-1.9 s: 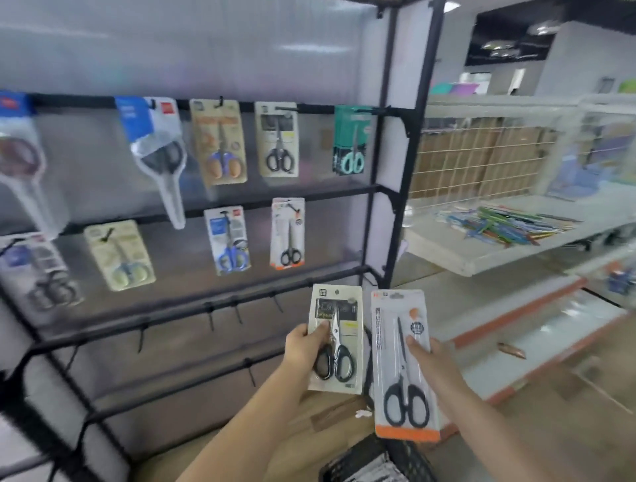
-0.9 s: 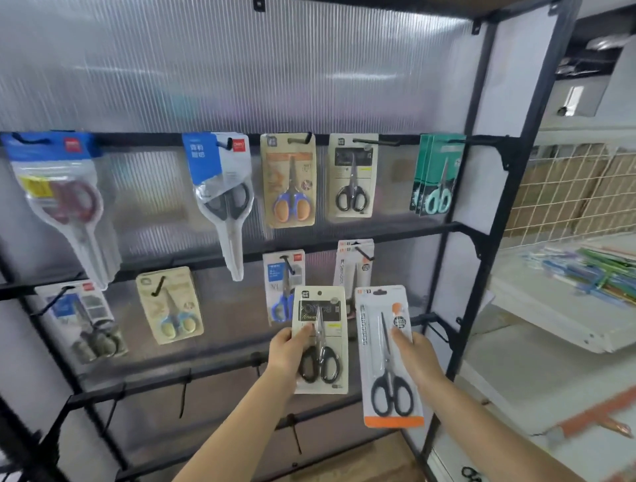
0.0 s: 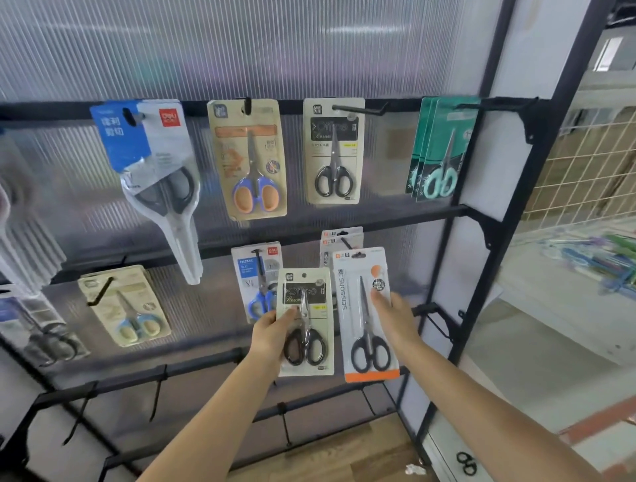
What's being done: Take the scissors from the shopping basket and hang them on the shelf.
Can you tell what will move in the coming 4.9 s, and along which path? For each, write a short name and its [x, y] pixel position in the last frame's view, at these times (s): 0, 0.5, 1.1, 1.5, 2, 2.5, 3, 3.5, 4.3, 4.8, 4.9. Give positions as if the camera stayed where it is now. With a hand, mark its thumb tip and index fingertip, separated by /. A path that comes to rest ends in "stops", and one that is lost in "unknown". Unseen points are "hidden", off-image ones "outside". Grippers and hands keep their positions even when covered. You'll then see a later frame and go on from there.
black scissors on cream card: [305, 322] [309, 321] [316, 326] [359, 264] [398, 204] [388, 165] [364, 169] [342, 155] [338, 160] stops
black scissors on white-orange card: [365, 314] [358, 294] [341, 278] stops
left hand: [297, 308]/[296, 310] [300, 308]/[300, 311] [306, 312]/[307, 316] [347, 247]/[341, 255] [370, 248]/[364, 242] [363, 211]/[350, 211] [341, 194]/[336, 212] [318, 172]/[316, 190] [317, 225]/[305, 207] outside/[551, 462] outside
right hand: [374, 289]/[371, 296] [366, 278]/[364, 286] [371, 270]/[378, 260] [387, 219]/[389, 221] [420, 142]/[420, 144] [417, 86]/[412, 84] [384, 103]/[382, 100] [358, 103]/[362, 102] [409, 215]/[421, 195] outside outside

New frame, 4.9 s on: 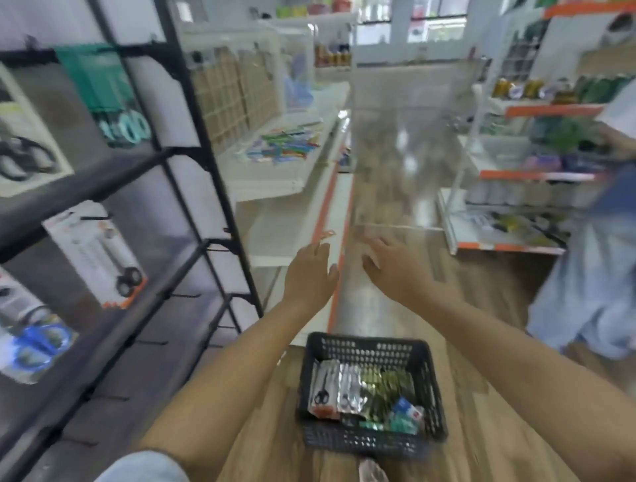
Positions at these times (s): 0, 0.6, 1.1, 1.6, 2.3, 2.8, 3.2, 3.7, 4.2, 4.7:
black scissors on white-orange card: [350, 389] [350, 389] [350, 389] [350, 389] [359, 395] [361, 393] [359, 391] [363, 372] [333, 232] [291, 206]
black scissors on white-orange card: [324, 388] [324, 388] [324, 388] [324, 388] [328, 391] [326, 391] [330, 393] [328, 386] [290, 269] [220, 265]
left hand: [332, 258]/[324, 236] [362, 355]/[359, 345] [339, 382]/[335, 377] [334, 382]/[321, 377] [341, 384]/[321, 373] [339, 386]/[317, 376] [332, 383]/[324, 378] [326, 376]/[327, 371] [292, 250]/[289, 253] [216, 247]/[218, 238]
right hand: [365, 253]/[364, 234] [407, 341]/[406, 333] [369, 379]/[368, 369] [345, 384]/[354, 371] [353, 395]/[362, 382] [357, 393]/[366, 386] [362, 385]/[360, 385] [365, 365]/[364, 368] [331, 229]/[332, 233] [283, 209]/[282, 215]

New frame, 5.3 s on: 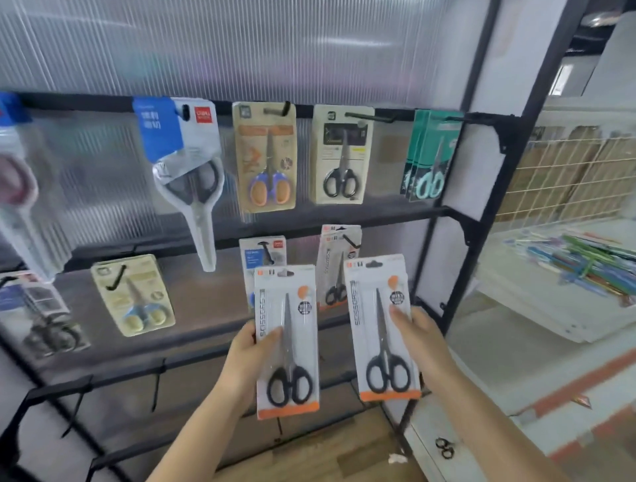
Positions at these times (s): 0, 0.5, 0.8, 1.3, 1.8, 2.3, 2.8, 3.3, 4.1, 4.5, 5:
black scissors on white-orange card: [382, 328] [366, 295] [365, 286] [358, 273] [357, 241] [357, 241] [357, 241] hidden hidden hidden hidden
black scissors on white-orange card: [287, 341] [295, 335] [300, 328] [301, 330] [322, 335] [368, 304] [357, 293] [344, 272] [335, 271] [335, 271] hidden
left hand: [277, 331]/[281, 323] [285, 329]/[290, 324] [290, 321]/[293, 315] [291, 322]/[291, 317] [311, 331]/[313, 326] [348, 339]/[344, 339] [338, 321]/[336, 328] [321, 294]/[324, 302] [372, 354]/[366, 350] outside outside
right hand: [392, 306]/[385, 313] [376, 282]/[370, 288] [369, 276]/[365, 285] [359, 267]/[358, 278] [348, 280]/[345, 267] [379, 258]/[379, 256] [369, 246]/[366, 246] [359, 252]/[357, 241] [421, 366]/[437, 338] outside outside

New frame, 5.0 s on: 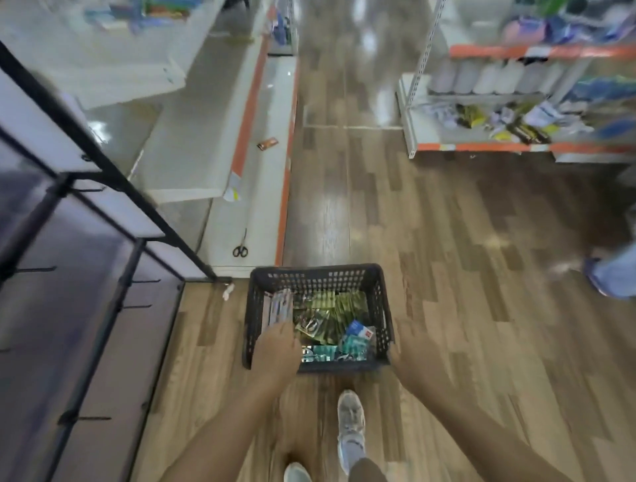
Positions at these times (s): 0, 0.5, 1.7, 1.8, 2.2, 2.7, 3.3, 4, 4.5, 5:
black scissors on white-orange card: [282, 310] [282, 310] [302, 316] [301, 318] [304, 319] [307, 318] [315, 315] [319, 311] [324, 319] [280, 163]
black scissors on white-orange card: hidden hidden [285, 319] [285, 319] [285, 319] [286, 323] [292, 325] [291, 324] [293, 309] [204, 158]
left hand: [296, 336]/[294, 330] [284, 332]/[283, 326] [300, 318]/[289, 309] [301, 320]/[291, 310] [283, 313]/[277, 306] [293, 312]/[274, 310] [292, 315]/[288, 305] [292, 307]/[292, 301] [293, 307]/[295, 305] [226, 186]/[227, 185]
right hand: [388, 338]/[391, 321] [345, 346]/[346, 327] [301, 310]/[305, 315] [300, 310]/[304, 313] [308, 308]/[308, 306] [310, 308]/[310, 305] [318, 305]/[315, 305] [324, 301]/[320, 302] [327, 309]/[325, 310] [287, 151]/[285, 158]

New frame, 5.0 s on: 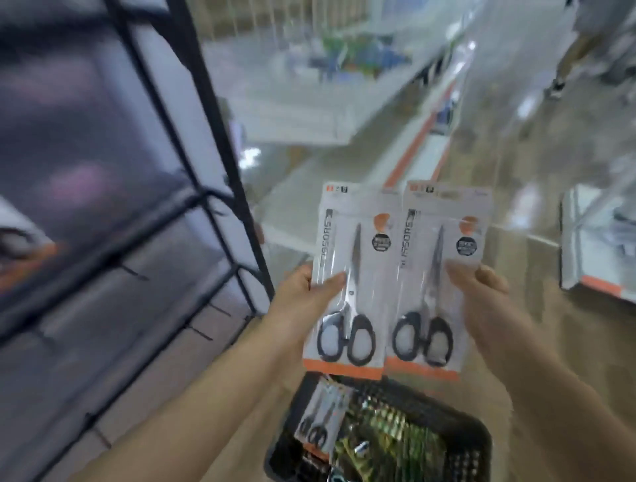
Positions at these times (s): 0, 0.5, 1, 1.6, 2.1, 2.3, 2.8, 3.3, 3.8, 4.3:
black scissors on white-orange card: [437, 280] hidden hidden outside outside outside outside outside outside hidden
black scissors on white-orange card: [353, 280] hidden outside outside outside outside outside outside outside outside
left hand: [346, 276]/[347, 273] outside/[28, 472] outside outside outside outside outside outside outside outside
right hand: [446, 260]/[439, 266] [273, 356]/[249, 348] outside/[34, 285] outside outside outside outside outside outside outside

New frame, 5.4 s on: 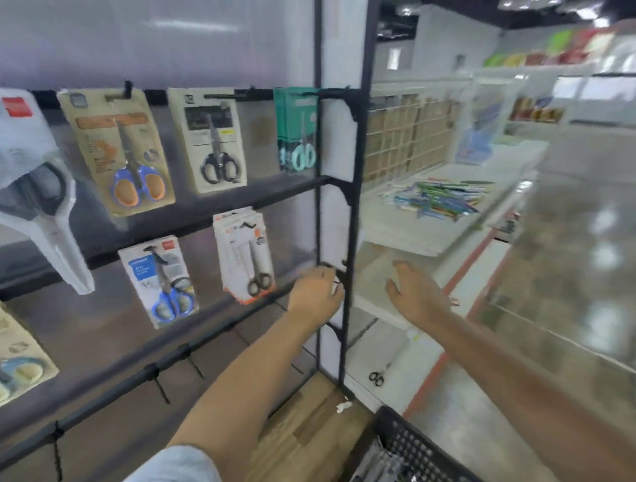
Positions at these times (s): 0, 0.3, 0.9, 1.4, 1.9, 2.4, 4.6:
black scissors on white-orange card: hidden outside outside outside outside outside [392, 466]
left hand: [338, 280]/[330, 269] [466, 351]/[457, 332] [445, 476]/[440, 471] [394, 468]/[392, 464] [391, 478]/[385, 460] outside/[378, 468] [399, 462]/[398, 456]
right hand: [391, 278]/[396, 261] [527, 372]/[532, 346] outside outside outside/[412, 476] outside/[412, 476] outside

